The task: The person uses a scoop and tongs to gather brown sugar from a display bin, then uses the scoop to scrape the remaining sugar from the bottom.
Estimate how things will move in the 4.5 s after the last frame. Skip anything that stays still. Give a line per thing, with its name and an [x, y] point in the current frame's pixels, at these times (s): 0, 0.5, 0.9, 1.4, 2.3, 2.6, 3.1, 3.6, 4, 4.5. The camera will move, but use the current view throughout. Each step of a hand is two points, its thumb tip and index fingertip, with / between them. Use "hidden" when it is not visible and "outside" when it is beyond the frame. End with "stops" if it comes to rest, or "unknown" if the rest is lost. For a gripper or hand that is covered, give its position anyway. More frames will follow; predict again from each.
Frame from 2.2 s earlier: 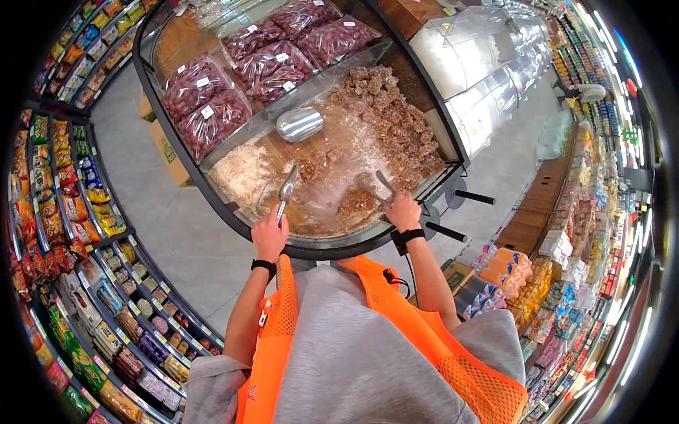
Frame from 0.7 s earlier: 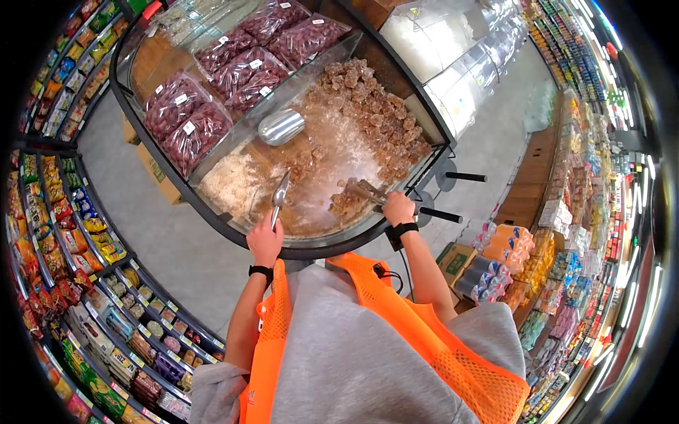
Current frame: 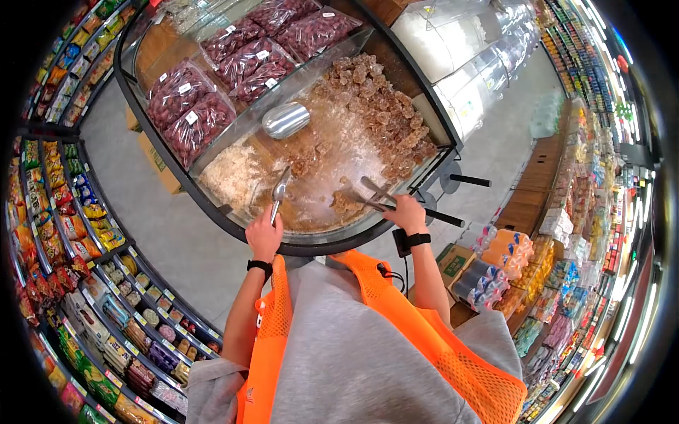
metal tongs: [373, 196] [362, 200] [370, 188] [369, 189] [367, 177] [353, 213] [399, 163] [382, 195] [366, 179] [422, 153]
right hand: [387, 212]/[396, 200] [376, 215]/[379, 201] [380, 206]/[388, 197] [378, 207]/[387, 203] [375, 191]/[386, 182] [375, 217]/[377, 212] [412, 181]/[415, 180] [398, 213]/[404, 200] [383, 186]/[383, 188] [421, 174]/[426, 157]

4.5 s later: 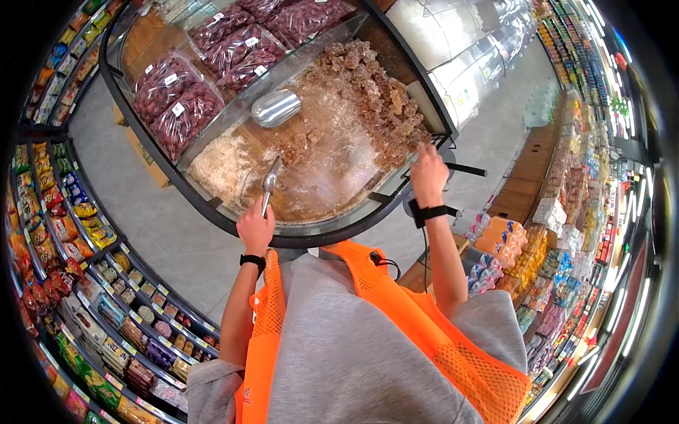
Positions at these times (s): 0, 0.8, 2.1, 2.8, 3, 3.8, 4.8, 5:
metal tongs: [418, 142] [353, 177] [385, 93] [312, 145] [339, 128] [303, 158] [324, 141] [316, 133]
right hand: [417, 164]/[422, 146] [379, 184]/[376, 180] [387, 111]/[383, 102] [336, 148]/[336, 145] [363, 130]/[363, 131] [327, 165]/[328, 159] [338, 157]/[345, 142] [328, 153]/[337, 131]

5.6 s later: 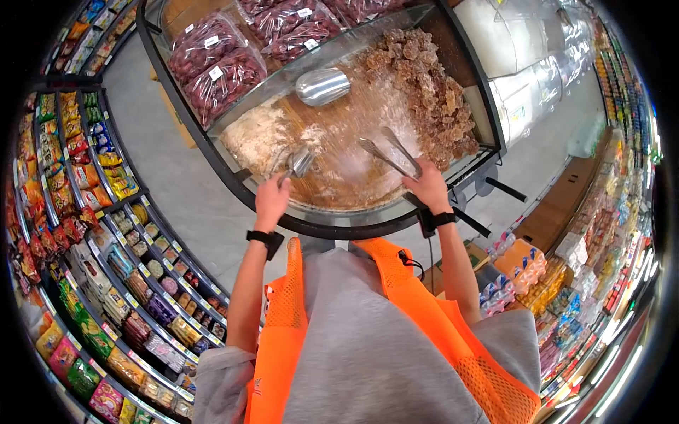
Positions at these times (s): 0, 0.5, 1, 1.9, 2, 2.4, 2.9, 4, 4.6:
metal tongs: [393, 156] [422, 167] [424, 159] [470, 165] [477, 146] [468, 129] [473, 140] stops
small metal scoop: [299, 163] [345, 162] [344, 170] [307, 173] [308, 173] [309, 172] [369, 155] [418, 172] [420, 182]
large metal scoop: [323, 87] [323, 87] [323, 87] [323, 87] [323, 87] [323, 87] [323, 87] [329, 85] [411, 35]
left hand: [288, 181]/[283, 179] [324, 176]/[323, 181] [325, 185]/[321, 181] [282, 195]/[281, 187] [282, 195]/[282, 186] [282, 195]/[281, 185] [354, 189]/[347, 180] [302, 98]/[298, 98] [396, 42]/[390, 43]
right hand: [406, 179]/[417, 159] [435, 194]/[448, 173] [440, 178]/[446, 162] [477, 186]/[489, 176] [487, 172]/[497, 162] [486, 157]/[494, 139] [348, 176]/[342, 187] [432, 194]/[436, 193] [433, 201]/[438, 199]

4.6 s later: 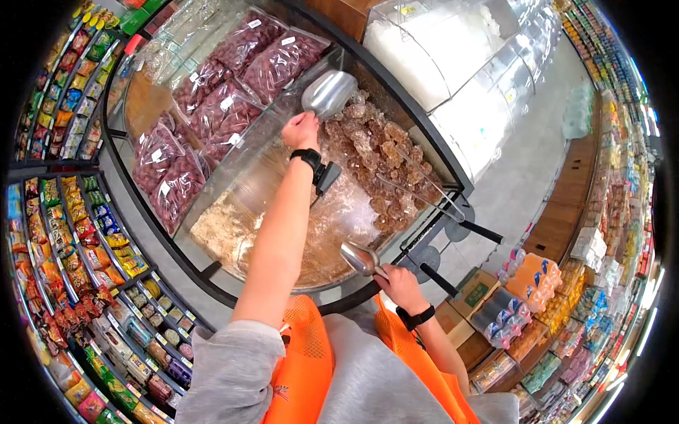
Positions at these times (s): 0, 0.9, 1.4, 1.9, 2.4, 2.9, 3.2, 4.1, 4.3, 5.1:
small metal scoop: [362, 260] [357, 204] [254, 216] [305, 213] [348, 221] [264, 218] [303, 232] [378, 229] [360, 233] [267, 243]
left hand: [311, 111]/[307, 113] [195, 271]/[195, 269] [197, 259]/[196, 262] stops
right hand: [378, 277]/[385, 273] [376, 213]/[381, 207] [273, 211]/[276, 201] [321, 219]/[327, 210] [365, 226]/[369, 219] [279, 221]/[285, 216] [322, 239]/[324, 232] [392, 227]/[399, 218] [374, 232]/[380, 225] [281, 242]/[288, 236]

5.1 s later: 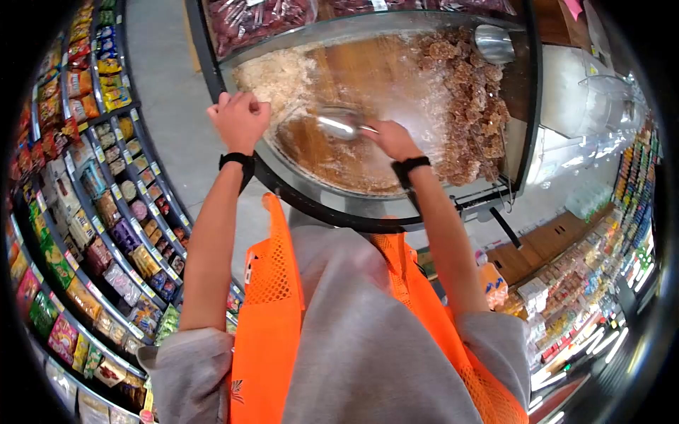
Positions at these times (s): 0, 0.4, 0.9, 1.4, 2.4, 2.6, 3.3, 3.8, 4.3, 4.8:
small metal scoop: [341, 124] [416, 140] [428, 191] [427, 200] [404, 204] [403, 206] [405, 208] [429, 200] [437, 184] [404, 163]
left hand: [258, 102]/[254, 110] [289, 247]/[263, 250] unknown
right hand: [364, 133]/[367, 129] [434, 164]/[439, 161] [435, 219]/[440, 216] [434, 228]/[438, 225] [416, 230]/[420, 224] [415, 231]/[419, 225] [415, 232]/[420, 228] [439, 220]/[445, 220] [451, 194]/[457, 193] [424, 175]/[427, 169]

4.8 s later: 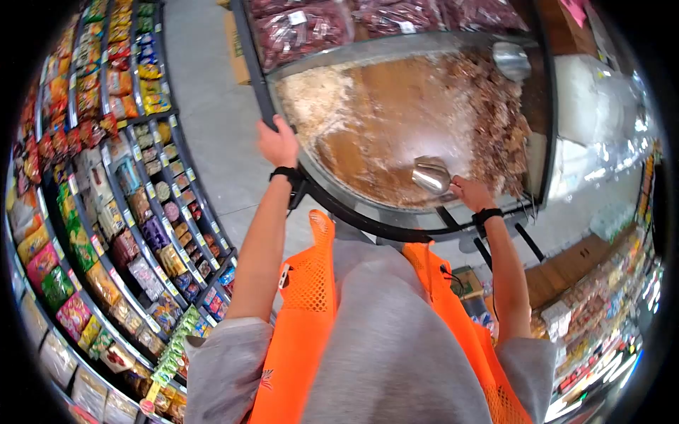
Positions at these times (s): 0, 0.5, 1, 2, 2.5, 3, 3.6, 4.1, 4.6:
small metal scoop: [433, 176] [419, 143] [359, 131] [426, 119] [461, 167] [397, 133] [336, 148] [435, 198] [383, 174]
right hand: [452, 187]/[454, 182] [436, 157]/[441, 155] [377, 151]/[383, 144] [416, 142]/[423, 139] [442, 169]/[453, 170] [384, 153]/[391, 153] [338, 176]/[348, 172] [453, 194]/[454, 189] [400, 168]/[398, 165]

